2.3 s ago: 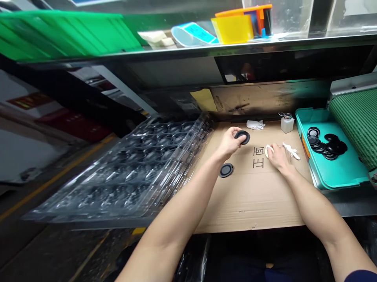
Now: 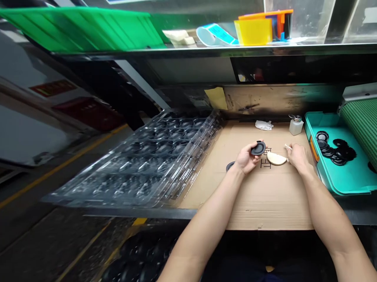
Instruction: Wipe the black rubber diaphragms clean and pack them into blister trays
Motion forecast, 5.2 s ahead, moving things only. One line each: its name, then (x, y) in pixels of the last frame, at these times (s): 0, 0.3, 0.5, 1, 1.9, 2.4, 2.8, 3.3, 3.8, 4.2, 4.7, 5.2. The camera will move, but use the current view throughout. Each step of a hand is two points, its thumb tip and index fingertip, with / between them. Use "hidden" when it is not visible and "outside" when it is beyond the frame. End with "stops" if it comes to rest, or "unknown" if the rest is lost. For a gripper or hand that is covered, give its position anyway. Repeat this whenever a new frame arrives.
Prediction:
black rubber diaphragm: (257, 149) (262, 148) (264, 151) (267, 159) hidden hidden hidden (265, 151) (265, 153) (222, 163) (234, 168) (229, 177)
black rubber diaphragm: (230, 166) (230, 166) (230, 166) (230, 166) (230, 166) (230, 166) (230, 166) (230, 166) (230, 166) (230, 166) (236, 170) (229, 180)
small twisted white cloth: (288, 147) (283, 143) (279, 149) hidden hidden hidden hidden (287, 146) (292, 146) (291, 147) stops
left hand: (259, 143)/(263, 141) (263, 145)/(267, 145) (260, 143)/(268, 146) (266, 145)/(271, 158) (268, 144)/(273, 158) (269, 143)/(273, 157) (269, 140)/(273, 157) (257, 142)/(270, 147) (264, 144)/(271, 147) (233, 160)/(226, 157) (238, 163)/(236, 159) (235, 182)/(239, 165)
right hand: (289, 148)/(290, 150) (282, 143)/(281, 145) (272, 147)/(272, 148) (272, 152)/(272, 154) (273, 151)/(275, 155) (274, 150)/(275, 152) (274, 151)/(274, 153) (283, 144)/(282, 144) (288, 144)/(288, 143) (289, 145)/(288, 145) (289, 146)/(288, 147) (289, 147)/(287, 149)

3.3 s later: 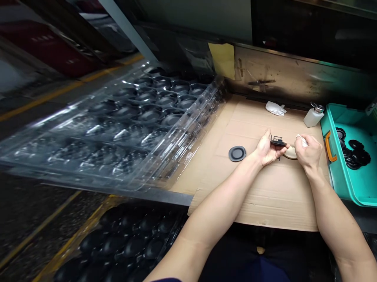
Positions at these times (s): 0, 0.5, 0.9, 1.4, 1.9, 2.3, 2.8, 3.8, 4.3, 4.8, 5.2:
black rubber diaphragm: (278, 143) (280, 145) (228, 149) (239, 154) (233, 165) hidden hidden (231, 163) stops
black rubber diaphragm: (237, 154) (237, 154) (237, 154) (241, 158) (235, 169) hidden hidden hidden hidden hidden hidden
black rubber diaphragm: hidden hidden hidden hidden outside outside outside (278, 136) (279, 137) stops
round cream sponge pad: (290, 153) (290, 153) (290, 153) (290, 153) (290, 153) (290, 153) (295, 157) (281, 138) (281, 138) (282, 137) (290, 141)
small twisted white cloth: (303, 141) (306, 142) (304, 142) (305, 143) (303, 144) hidden hidden (313, 151) stops
left hand: (269, 130)/(284, 138) (278, 134)/(286, 139) (241, 147)/(232, 141) (245, 150)/(241, 144) (240, 171)/(245, 152) outside outside (276, 130)/(286, 131) stops
right hand: (300, 138)/(297, 138) (303, 138)/(301, 137) (302, 140)/(300, 139) (302, 141)/(300, 141) (301, 141)/(298, 142) (301, 144)/(299, 141) (304, 144)/(302, 138) (278, 143)/(279, 133) (278, 143)/(279, 134) (279, 143)/(280, 133) (282, 146)/(291, 134)

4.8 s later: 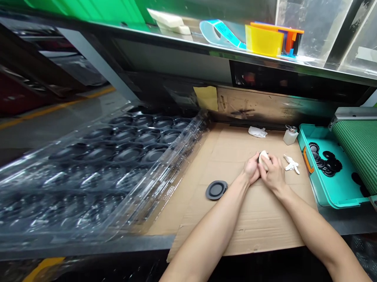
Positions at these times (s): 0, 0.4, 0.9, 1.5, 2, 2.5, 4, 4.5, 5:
round cream sponge pad: (264, 157) (271, 160) (266, 158) (272, 156) (265, 165) (275, 160) (276, 172) stops
small twisted white cloth: (291, 164) (291, 164) (291, 164) (291, 164) (291, 164) (291, 164) (298, 166) (281, 155) (267, 163)
left hand: (260, 153)/(268, 154) (258, 152)/(266, 153) (260, 153)/(268, 152) (259, 153)/(268, 153) (260, 153)/(267, 154) (259, 154)/(268, 156) (250, 153)/(257, 150) (257, 152)/(265, 152) (260, 153)/(269, 154)
right hand: (262, 163)/(262, 154) (265, 165)/(272, 154) (264, 161)/(265, 152) (266, 160)/(269, 153) (266, 161)/(263, 160) (271, 158)/(270, 155) (278, 158)/(277, 160) (279, 155)/(277, 154) (268, 166)/(265, 165)

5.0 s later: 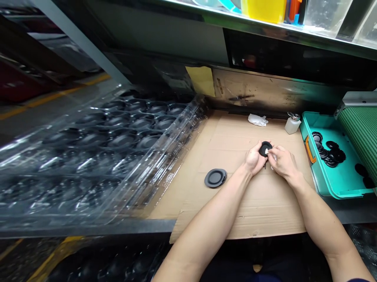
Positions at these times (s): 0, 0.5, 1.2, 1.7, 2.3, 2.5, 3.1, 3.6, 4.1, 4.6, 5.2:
black rubber diaphragm: (265, 149) (266, 150) (265, 150) (266, 158) (266, 159) (265, 157) (268, 157) (268, 157) (264, 155) (257, 149) (254, 145)
round cream sponge pad: (275, 160) (275, 160) (275, 160) (275, 160) (275, 160) (275, 160) (275, 160) (275, 160) (275, 160) (275, 160) (272, 146)
small twisted white cloth: (267, 151) (284, 145) (278, 149) hidden hidden hidden hidden hidden (279, 153) (288, 149) (290, 150)
left hand: (261, 141)/(270, 142) (260, 140)/(271, 145) (261, 142)/(271, 143) (265, 139)/(271, 156) (268, 142)/(270, 157) (267, 142)/(270, 157) (267, 142)/(272, 157) (266, 142)/(272, 156) (259, 143)/(269, 151) (252, 143)/(265, 145) (247, 140)/(260, 139)
right hand: (268, 154)/(265, 153) (282, 143)/(279, 141) (275, 146)/(271, 145) (270, 151)/(268, 151) (271, 152)/(270, 155) (271, 152)/(269, 154) (271, 151)/(270, 153) (271, 151)/(269, 151) (274, 148)/(272, 148) (285, 145)/(286, 142) (274, 148)/(276, 143)

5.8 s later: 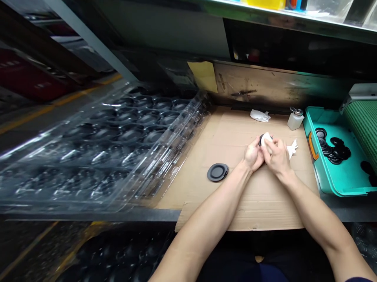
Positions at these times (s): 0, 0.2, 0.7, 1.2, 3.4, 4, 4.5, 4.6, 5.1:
black rubber diaphragm: (263, 141) (266, 142) (267, 146) (260, 142) (244, 131) stops
black rubber diaphragm: hidden hidden hidden hidden (358, 119) (265, 141) (268, 141) stops
round cream sponge pad: (267, 141) (274, 141) (272, 143) (277, 142) hidden (275, 139) (269, 140) (268, 140) (267, 145)
left hand: (259, 137)/(271, 134) (260, 136)/(270, 134) (265, 138)/(273, 135) (254, 134)/(263, 133) (369, 113)/(351, 114) (260, 134)/(267, 133) (264, 137)/(273, 134) stops
right hand: (264, 147)/(264, 139) (269, 144)/(276, 133) (274, 141)/(275, 136) (276, 143)/(279, 139) unknown

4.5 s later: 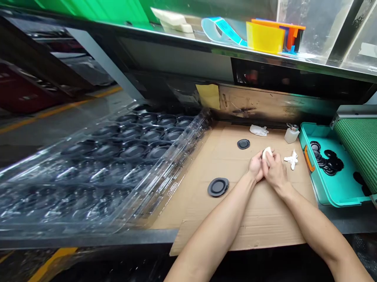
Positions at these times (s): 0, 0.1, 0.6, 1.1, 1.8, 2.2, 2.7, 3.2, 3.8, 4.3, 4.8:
round cream sponge pad: (267, 154) (267, 153) (265, 158) (278, 153) (276, 165) (279, 162) (268, 158) (270, 156) (275, 158) (276, 163) (278, 167)
left hand: (263, 150)/(272, 148) (263, 151)/(272, 149) (263, 150)/(271, 149) (263, 150)/(271, 149) (266, 150)/(274, 151) (266, 151)/(275, 152) (263, 150)/(273, 150) (266, 151)/(276, 150) (253, 149)/(261, 144) (274, 154)/(265, 140) (281, 156)/(267, 140)
right hand: (266, 158)/(267, 149) (266, 158)/(267, 150) (266, 160)/(267, 151) (273, 157)/(280, 147) (274, 161)/(275, 161) (275, 160)/(275, 160) (272, 154)/(275, 146) (273, 155)/(276, 148) (276, 155)/(277, 154) (274, 161)/(274, 161) (288, 155)/(291, 151)

